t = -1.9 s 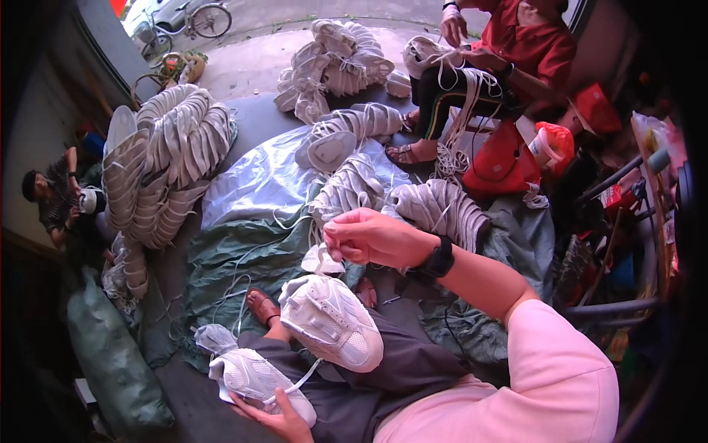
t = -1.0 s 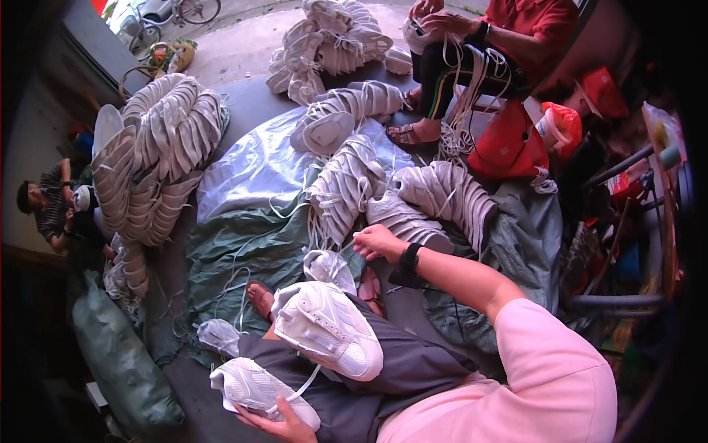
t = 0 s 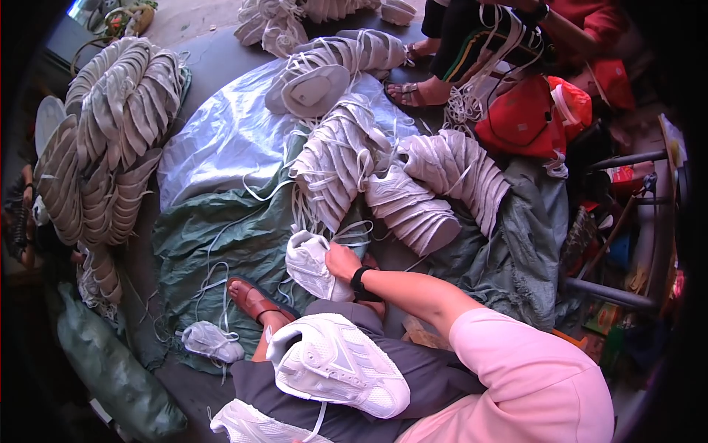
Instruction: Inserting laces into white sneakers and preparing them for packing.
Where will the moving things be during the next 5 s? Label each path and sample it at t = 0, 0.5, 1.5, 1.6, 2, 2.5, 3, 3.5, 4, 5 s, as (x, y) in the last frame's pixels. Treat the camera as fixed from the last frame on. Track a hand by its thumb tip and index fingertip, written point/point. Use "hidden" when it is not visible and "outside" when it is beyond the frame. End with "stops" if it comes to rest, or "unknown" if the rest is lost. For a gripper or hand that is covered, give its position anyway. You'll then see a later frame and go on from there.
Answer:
white sneaker upper with laces: (313, 265) (296, 211) (275, 214) (273, 215) (272, 213) (292, 217) (298, 207) (306, 212) stops
white sneaker upper with laces: (257, 426) (253, 424) (239, 413) (236, 413) (240, 414) (239, 408) (237, 407) (252, 416) (293, 440) (291, 420)
left hand: (302, 442)/outside (294, 436)/outside (227, 293)/(221, 297) (222, 284)/(219, 287) (218, 272)/(220, 271) (233, 290)/(227, 292) (248, 356)/(228, 360) outside outside (378, 438)/outside
right hand: (329, 254)/(337, 252) (310, 197)/(297, 209) (271, 250)/(294, 230) (267, 250)/(289, 228) (276, 241)/(285, 222) (282, 251)/(282, 249) (297, 238)/(299, 240) (374, 271)/(375, 264) (454, 332)/(451, 325) (492, 192)/(496, 185)

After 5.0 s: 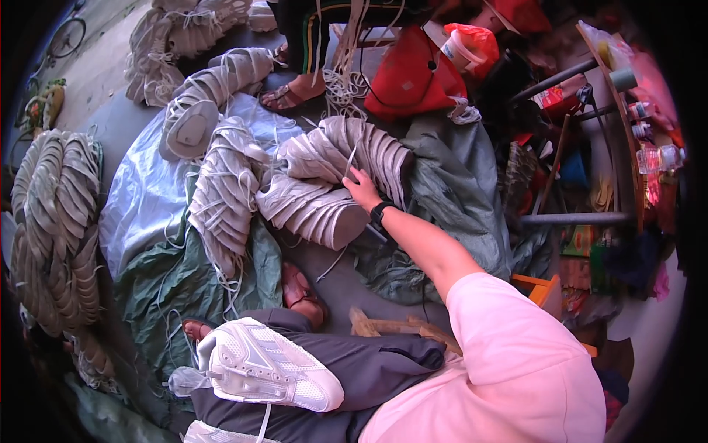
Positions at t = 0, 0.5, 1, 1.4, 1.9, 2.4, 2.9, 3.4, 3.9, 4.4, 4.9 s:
long white shoelace: (351, 161) (349, 159) (387, 157) (426, 148) (479, 273) (396, 329) (407, 371) (366, 376) (359, 381) (382, 373) (390, 364)
white sneaker upper with laces: (221, 434) (220, 429) (216, 428) (225, 431) (240, 441) outside stops
right hand: (346, 177)/(355, 165) (359, 155)/(354, 153) (423, 152)/(411, 159) (574, 198)/(560, 213) unknown

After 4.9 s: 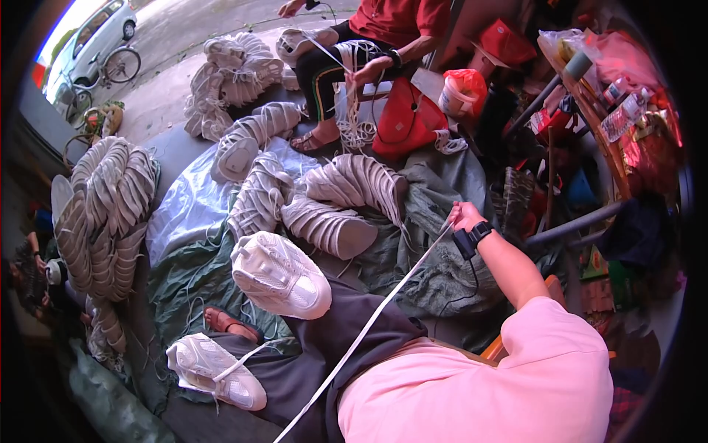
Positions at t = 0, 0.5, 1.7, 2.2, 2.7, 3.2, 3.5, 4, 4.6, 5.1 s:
long white shoelace: (365, 330) (353, 359) (262, 406) (256, 410) (254, 411) (256, 410) (290, 397) (302, 387) (310, 374) (313, 366)
left hand: outside outside (281, 371)/(298, 365) (271, 373)/(277, 353) (272, 376)/(287, 366) (291, 391)/(299, 383) (276, 390)/(285, 379) (293, 380)/(302, 377) (296, 362)/(309, 364) (287, 335)/(292, 332)
right hand: (459, 202)/(457, 200) (465, 204)/(460, 207) (299, 364)/(296, 370) (295, 378)/(297, 381) (298, 378)/(299, 385) (301, 367)/(300, 372) (301, 370)/(301, 372) (297, 374)/(297, 374) (295, 341)/(296, 343) (262, 244)/(261, 248)

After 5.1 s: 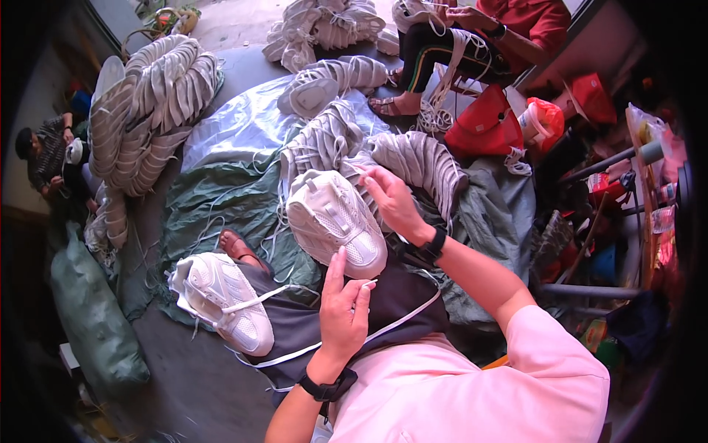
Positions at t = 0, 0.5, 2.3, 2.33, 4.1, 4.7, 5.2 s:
long white shoelace: (387, 328) (383, 317) (369, 323) (369, 323) (340, 333) (356, 327) (360, 325)
white mesh sneaker upper: (336, 223) (331, 226) (307, 230) stops
left hand: (370, 286)/(373, 283) (355, 288)/(360, 289) (350, 284)/(362, 284) (350, 284)/(363, 285) (288, 275)/(310, 254) (276, 269)/(294, 262) (293, 255)/(310, 256)
right hand: (370, 177)/(364, 181) (330, 197)/(327, 193) (360, 277)/(352, 271) (361, 279)/(352, 273) (364, 331)/(375, 338) (375, 258)/(373, 265) (355, 234)/(357, 236)

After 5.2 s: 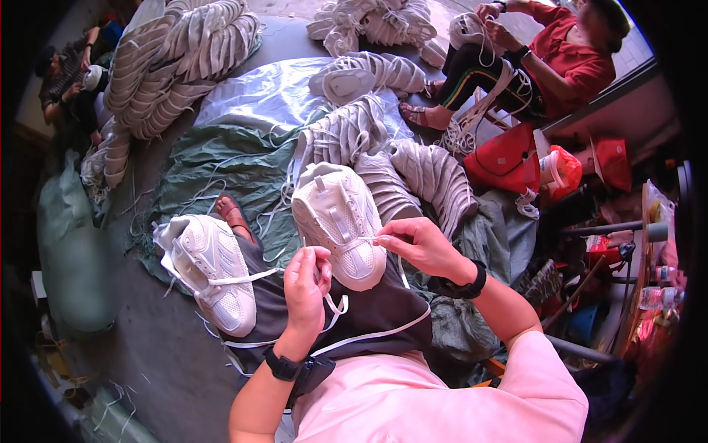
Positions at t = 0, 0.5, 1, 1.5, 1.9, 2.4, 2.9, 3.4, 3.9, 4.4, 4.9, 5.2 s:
long white shoelace: (367, 337) (371, 332) (370, 333) (367, 338) (363, 340) (359, 339) (364, 336) (362, 338) (360, 339) (360, 340) (313, 352) (270, 344)
left hand: (310, 246)/(328, 251) (326, 240)/(336, 242) (340, 235)/(332, 245) (340, 238)/(329, 249) (337, 238)/(326, 251) (334, 244)/(328, 241) (333, 254)/(325, 249) (325, 259)/(321, 260) (333, 257)/(326, 265) (325, 266)/(322, 265) (208, 313)/(209, 316) (138, 342)/(139, 344)
right hand: (384, 239)/(383, 241) (371, 231)/(375, 230) (366, 229)/(373, 227) (366, 231)/(377, 229) (355, 237)/(366, 234) (347, 238)/(361, 235) (357, 231)/(372, 228) (358, 232)/(371, 227) (355, 236)/(368, 228) (357, 236)/(369, 229) (365, 234)/(370, 229) (366, 239)/(369, 234)

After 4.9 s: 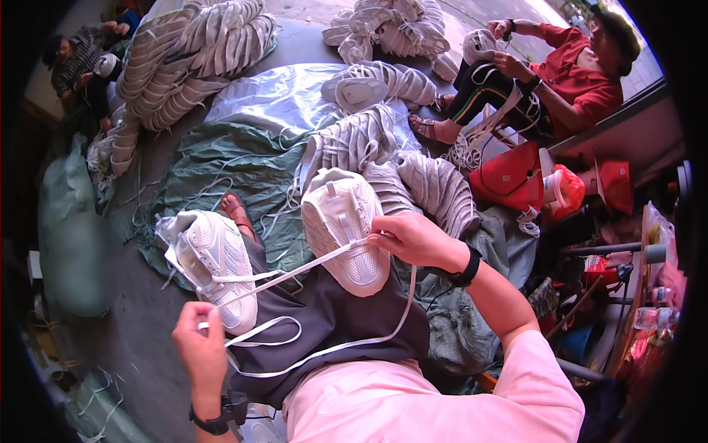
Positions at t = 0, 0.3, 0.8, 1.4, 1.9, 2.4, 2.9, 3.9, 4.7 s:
long white shoelace: (321, 351) (277, 342) (254, 334) (257, 343) (258, 341) (283, 290) (307, 276) (360, 258) (370, 284)
left hand: (216, 307)/(216, 311) (137, 332)/(138, 334) (104, 359)/(108, 358) (121, 356)/(124, 359) (119, 351)/(121, 354) (109, 354)/(111, 354) (110, 361)/(112, 360) (96, 367)/(99, 364) (79, 369)/(78, 364)
right hand: (377, 239)/(382, 234) (378, 244)/(380, 239) (379, 250)/(381, 246) (375, 253)/(386, 255) (370, 253)/(384, 254) (393, 249)/(396, 249) (461, 223)/(453, 239) (519, 214)/(512, 209) (562, 233)/(558, 225)

